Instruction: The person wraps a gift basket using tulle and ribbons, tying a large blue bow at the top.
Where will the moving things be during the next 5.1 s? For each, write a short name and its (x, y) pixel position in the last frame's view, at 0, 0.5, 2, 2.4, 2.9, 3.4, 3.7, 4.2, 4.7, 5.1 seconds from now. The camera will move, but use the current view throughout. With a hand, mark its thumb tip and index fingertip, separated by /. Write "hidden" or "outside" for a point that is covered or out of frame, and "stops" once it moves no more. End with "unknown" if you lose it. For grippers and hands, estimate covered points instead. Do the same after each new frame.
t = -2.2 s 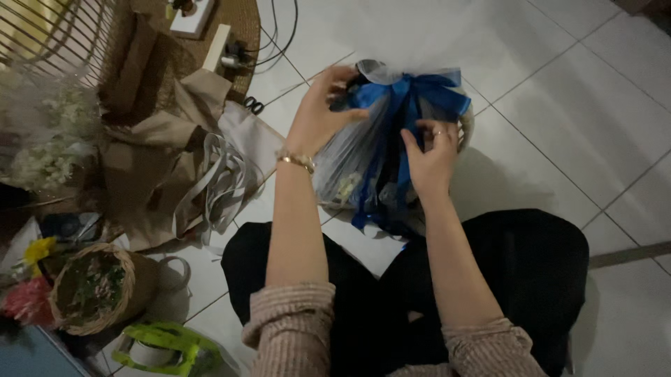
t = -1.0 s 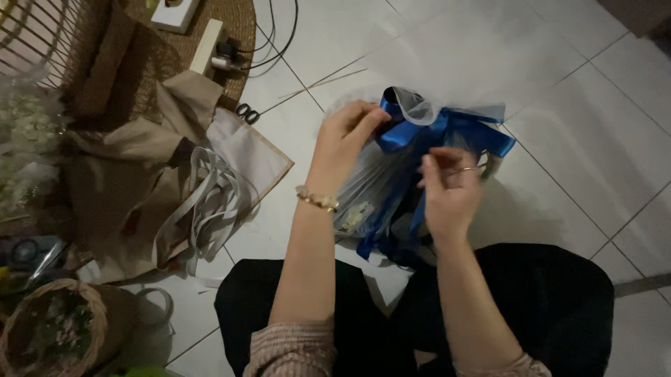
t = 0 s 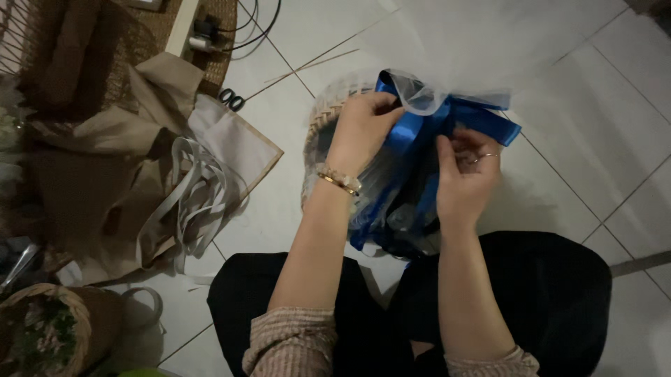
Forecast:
blue satin ribbon bow: (440, 117) (438, 116) (469, 114) (466, 117) (467, 109) (463, 116) (466, 116) (467, 114) (453, 117) (453, 117)
left hand: (405, 110)/(402, 105) (409, 134)/(403, 118) (466, 110)/(473, 106) (452, 111)/(463, 106) (458, 109)/(464, 101) (453, 120)/(463, 108) (458, 112)/(466, 107) (448, 120)/(460, 109) (398, 129)/(410, 105) (398, 119)/(393, 100)
right hand: (444, 139)/(459, 134) (428, 131)/(431, 112) (456, 148)/(470, 136) (473, 141)/(473, 135) (483, 143)/(478, 146) (463, 149)/(462, 135) (466, 142)/(457, 140) (488, 144)/(478, 150) (489, 164)/(494, 160) (438, 162)/(441, 151)

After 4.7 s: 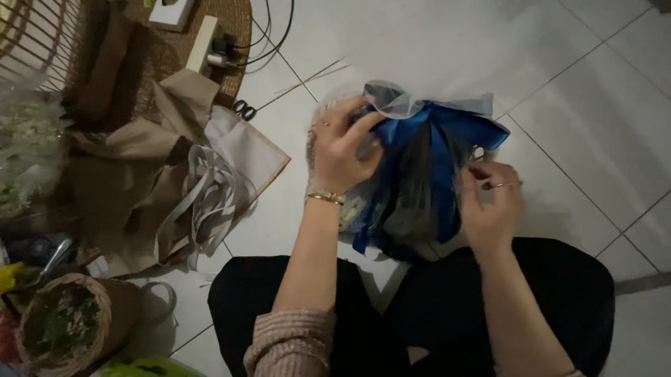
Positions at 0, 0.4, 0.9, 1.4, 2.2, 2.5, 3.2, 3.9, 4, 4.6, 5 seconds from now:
left hand: (378, 135)/(384, 112) (374, 125)/(367, 108) (367, 122)/(372, 112) (371, 121)/(371, 109) (379, 128)/(371, 114) (379, 135)/(389, 132) (397, 148)/(375, 140) (402, 105)/(399, 109) (404, 106)/(409, 121) (399, 119)/(389, 114) (387, 115)/(390, 113)
right hand: (469, 168)/(473, 164) (413, 166)/(414, 155) (395, 151)/(394, 148) (382, 145)/(388, 138) (404, 153)/(403, 151) (401, 146)/(401, 129) (437, 148)/(439, 142) (429, 125)/(426, 113) (429, 125)/(427, 111) (410, 143)/(409, 141) (405, 140)/(415, 141)

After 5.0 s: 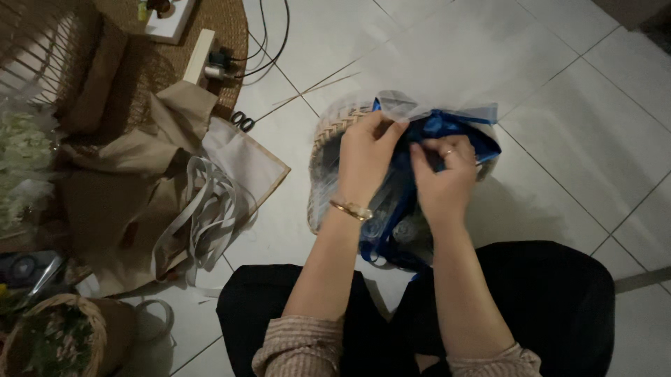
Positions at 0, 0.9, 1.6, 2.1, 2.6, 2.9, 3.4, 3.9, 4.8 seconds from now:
blue satin ribbon bow: (432, 126) (437, 130) (437, 131) (417, 136) (412, 138) (435, 134) (411, 140) (443, 141) (442, 124)
left hand: (400, 121)/(400, 120) (400, 134)/(402, 139) (409, 157)/(405, 151) (395, 146)/(396, 146) (391, 143)/(395, 140) (379, 129)/(385, 123) (379, 143)/(377, 152) (412, 163)/(381, 132) (429, 132)/(413, 118)
right hand: (416, 145)/(424, 146) (427, 161)/(424, 161) (434, 163)/(439, 159) (424, 121)/(425, 112) (425, 120)/(422, 117) (501, 144)/(495, 137) (652, 303)/(650, 297) (627, 250)/(629, 242) (433, 139)/(445, 108)

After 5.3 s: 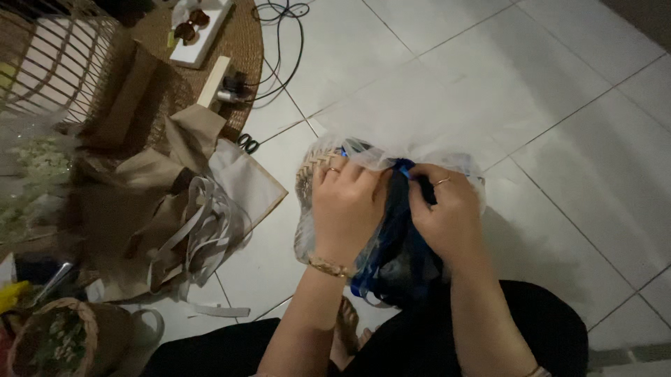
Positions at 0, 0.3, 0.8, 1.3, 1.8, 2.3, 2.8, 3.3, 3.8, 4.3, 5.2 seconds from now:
left hand: (390, 167)/(384, 167) (396, 169)/(386, 165) (384, 166)/(382, 165) (380, 213)/(364, 194) (364, 199)/(364, 198) (358, 201)/(360, 204) (368, 197)/(364, 197) (361, 188)/(356, 181) (355, 185)/(353, 182) (353, 186)/(354, 186) (334, 161)/(341, 169)
right hand: (415, 179)/(411, 172) (414, 176)/(410, 171) (414, 158)/(413, 163) (408, 171)/(412, 169) (377, 205)/(379, 208) (376, 199)/(374, 208) (459, 204)/(459, 192) (386, 211)/(412, 204) (440, 218)/(436, 212) (431, 219)/(449, 215) (479, 179)/(468, 183)

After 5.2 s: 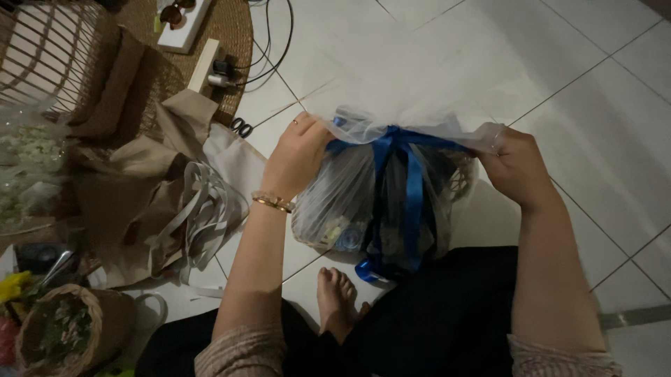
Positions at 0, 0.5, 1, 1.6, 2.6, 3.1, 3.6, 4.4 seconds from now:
left hand: (325, 131)/(333, 138) (280, 124)/(277, 103) (367, 156)/(369, 140) (387, 149)/(389, 157) (373, 169)/(376, 162) (360, 185)/(364, 179) (359, 174)/(355, 165) (388, 133)/(391, 143)
right hand: (470, 145)/(460, 150) (499, 151)/(498, 133) (401, 177)/(400, 170) (402, 161)/(403, 150) (393, 142)/(387, 135) (392, 142)/(385, 136) (407, 171)/(420, 166) (414, 151)/(415, 145)

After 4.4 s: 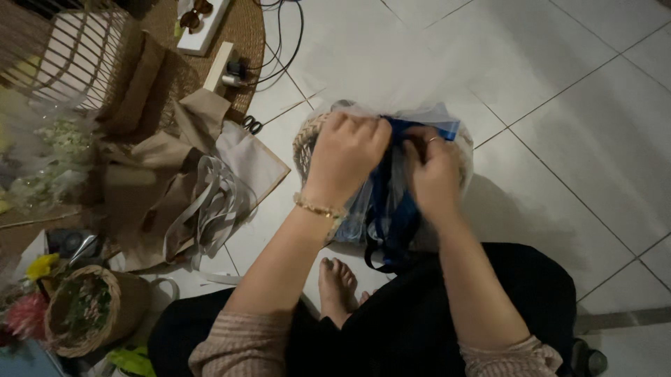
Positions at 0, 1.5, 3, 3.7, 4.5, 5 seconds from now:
blue satin ribbon bow: (398, 130) (399, 132) (389, 133) (380, 134) stops
left hand: (377, 119)/(380, 128) (388, 134)/(386, 130) (363, 166)/(363, 160) (363, 175)/(368, 166) (342, 173)/(349, 165) (347, 176)/(354, 174)
right hand: (404, 138)/(405, 132) (405, 146)/(403, 144) (396, 141)/(394, 128) (387, 131)/(375, 125) (384, 126)/(371, 120) (383, 126)/(377, 121)

